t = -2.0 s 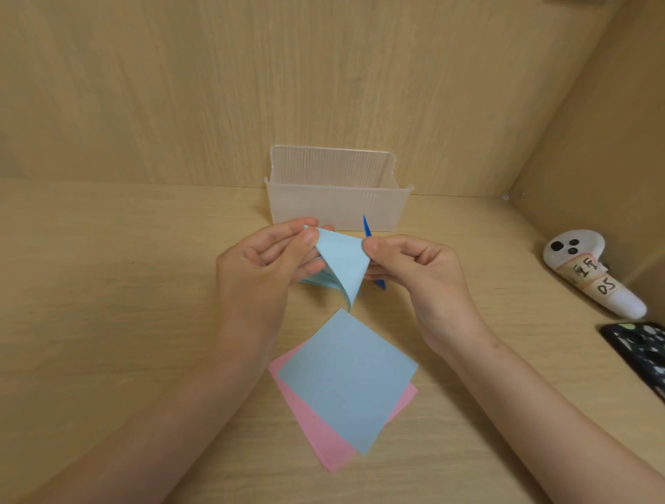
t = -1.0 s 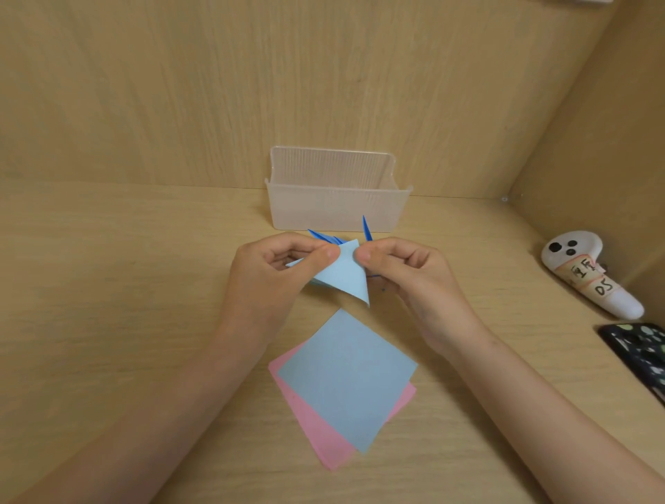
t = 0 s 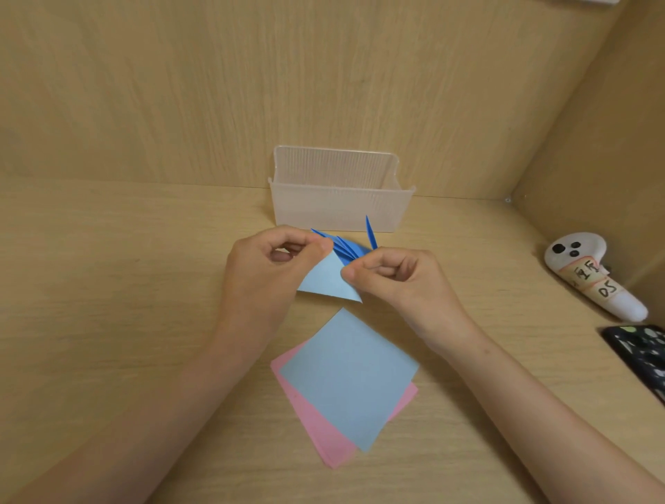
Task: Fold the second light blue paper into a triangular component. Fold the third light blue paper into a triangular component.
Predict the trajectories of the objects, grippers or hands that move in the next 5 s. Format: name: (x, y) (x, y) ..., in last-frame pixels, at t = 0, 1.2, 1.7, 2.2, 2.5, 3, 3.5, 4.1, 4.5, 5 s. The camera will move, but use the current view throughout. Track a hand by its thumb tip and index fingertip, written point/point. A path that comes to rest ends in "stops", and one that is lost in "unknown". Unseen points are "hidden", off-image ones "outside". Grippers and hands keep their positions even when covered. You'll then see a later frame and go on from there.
light blue origami paper: (326, 279) (317, 264) (307, 260) (353, 258) (358, 264) (354, 275) (348, 258) (348, 258) hidden hidden
light blue origami paper: (349, 376) (349, 376) (349, 376) (349, 376) (349, 376) (344, 366) (339, 365) (344, 342) (339, 307) (323, 279)
left hand: (329, 241)/(330, 243) (317, 230)/(321, 234) (297, 225)/(303, 227) (327, 241)/(321, 243) (353, 312)/(323, 279) (350, 354)/(344, 300) (343, 349)/(339, 287) (354, 313)/(342, 306) (332, 257)/(308, 290) (303, 238)/(305, 266)
right hand: (343, 272)/(345, 277) (344, 270)/(346, 275) (367, 257)/(367, 264) (370, 261)/(374, 256) (376, 263)/(381, 263) (367, 262)/(368, 268) (333, 343)/(342, 308) (347, 290)/(357, 286) (360, 253)/(348, 235) (332, 347)/(309, 288)

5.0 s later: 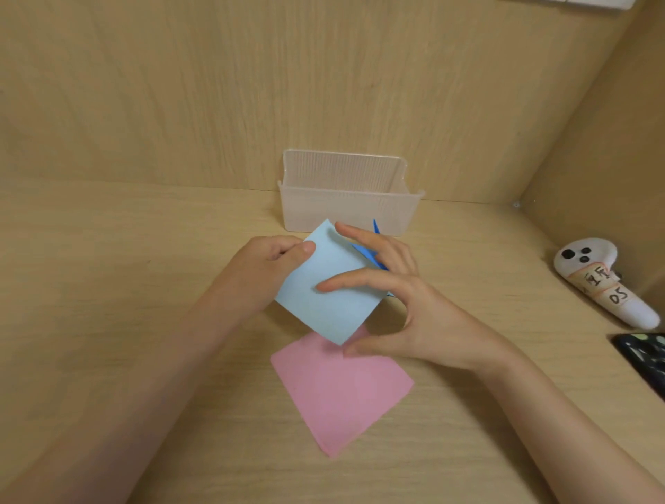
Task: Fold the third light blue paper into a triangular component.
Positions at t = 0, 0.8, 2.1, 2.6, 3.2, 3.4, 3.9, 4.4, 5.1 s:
light blue origami paper: (332, 282) (353, 272) (349, 293) (349, 295) (350, 295) (349, 294) (351, 293) (351, 293) (354, 256)
left hand: (313, 241)/(314, 269) (355, 244)/(363, 265) (352, 269)/(354, 254) (351, 270)/(353, 255) (352, 267)/(354, 257) (350, 262)/(354, 257) (351, 258)/(354, 253) (352, 260)/(354, 255) (336, 232)/(334, 229)
right hand: (341, 349)/(318, 290) (365, 267)/(371, 273) (362, 268)/(361, 272) (361, 270)/(362, 272) (361, 268)/(361, 271) (361, 267)/(362, 271) (364, 264)/(361, 269) (364, 265)/(363, 269) (355, 269)/(339, 259)

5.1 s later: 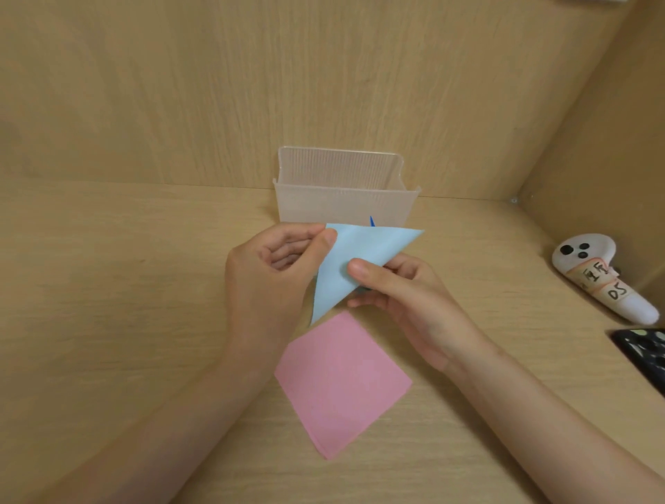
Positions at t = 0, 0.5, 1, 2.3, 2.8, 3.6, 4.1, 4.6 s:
light blue origami paper: (350, 255) (352, 250) (349, 247) (330, 278) (313, 258) (331, 276) (324, 285) (317, 299)
left hand: (331, 230)/(329, 227) (323, 231)/(323, 230) (319, 229)/(320, 228) (355, 263)/(354, 270) (327, 231)/(322, 245) (351, 259)/(349, 266) (339, 237)/(339, 250) (307, 218)/(310, 221)
right hand: (352, 267)/(335, 257) (362, 258)/(343, 270) (369, 254)/(358, 270) (347, 283)/(348, 288) (346, 289)/(347, 296) (349, 274)/(349, 279) (344, 281)/(345, 284) (337, 294)/(342, 296)

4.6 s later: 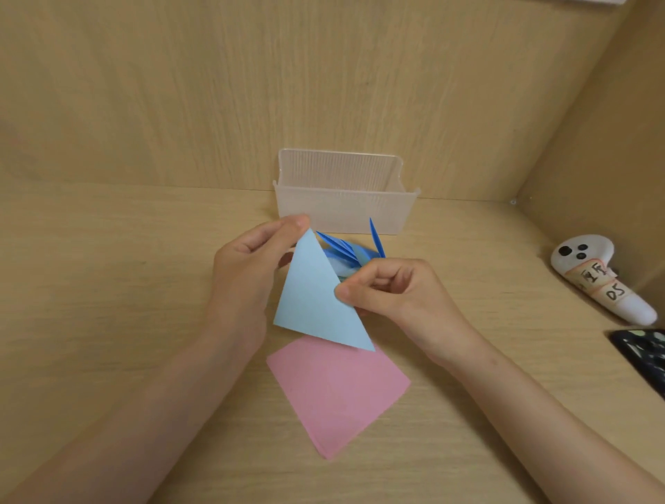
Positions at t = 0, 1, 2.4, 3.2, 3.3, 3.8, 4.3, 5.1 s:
light blue origami paper: (317, 299) (339, 273) (344, 273) (344, 279) (342, 275) (346, 259) (347, 257) (352, 260)
left hand: (307, 219)/(309, 222) (332, 251)/(348, 258) (341, 256)/(343, 232) (331, 238)/(335, 229) (325, 232)/(330, 225) (318, 226)/(327, 220) (317, 226)/(325, 219) (332, 241)/(334, 226)
right hand: (337, 295)/(341, 296) (353, 284)/(347, 269) (364, 258)/(359, 257) (359, 261)/(359, 267) (359, 258)/(354, 263) (369, 256)/(357, 259) (370, 249)/(366, 251) (381, 251)/(384, 242)

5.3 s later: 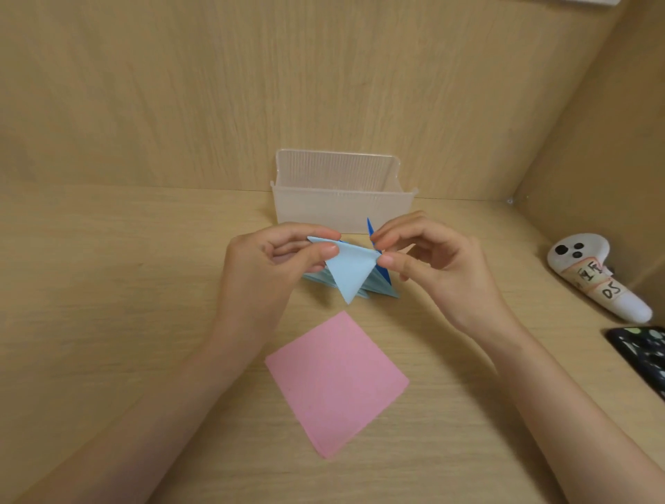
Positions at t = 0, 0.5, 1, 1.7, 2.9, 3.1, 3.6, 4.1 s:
light blue origami paper: (350, 265) (340, 272) (343, 274) (351, 259) (359, 259) (356, 258) (352, 256) (342, 290)
left hand: (332, 246)/(336, 231) (329, 248)/(334, 234) (337, 250)/(340, 236) (333, 237)/(333, 222) (337, 239)/(338, 228) (332, 238)/(332, 227) (326, 236)/(324, 228) (351, 257)/(354, 248)
right hand: (377, 260)/(378, 250) (370, 269)/(372, 269) (372, 269)/(372, 271) (370, 251)/(371, 251) (381, 242)/(374, 247) (381, 242)/(369, 246) (369, 247)/(363, 248) (351, 275)/(351, 276)

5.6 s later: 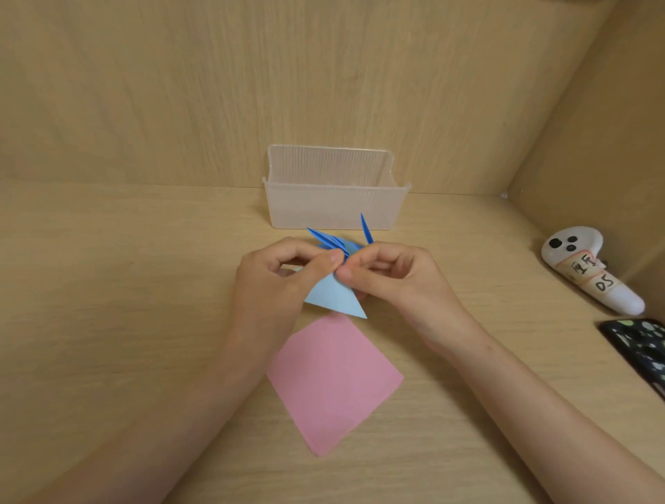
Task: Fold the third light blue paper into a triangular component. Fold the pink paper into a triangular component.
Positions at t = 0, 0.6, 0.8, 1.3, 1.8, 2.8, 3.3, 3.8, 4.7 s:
light blue origami paper: (332, 296) (315, 280) (319, 282) (316, 286) (375, 241) (383, 280) stops
pink origami paper: (330, 377) (330, 377) (330, 377) (330, 377) (330, 377) (329, 373) (328, 375) (331, 332) (325, 261)
left hand: (334, 254)/(336, 263) (322, 240)/(320, 247) (324, 241)/(324, 249) (323, 250)/(323, 260) (325, 252)/(334, 273) (346, 348)/(347, 290) (343, 350)/(342, 312) (345, 315)/(326, 275) (296, 233)/(308, 247)
right hand: (342, 274)/(341, 274) (342, 282)/(344, 286) (344, 284)/(343, 292) (346, 272)/(338, 266) (398, 243)/(396, 239) (403, 240)/(398, 251) (355, 262)/(353, 275) (337, 319)/(346, 303) (344, 312)/(333, 281)

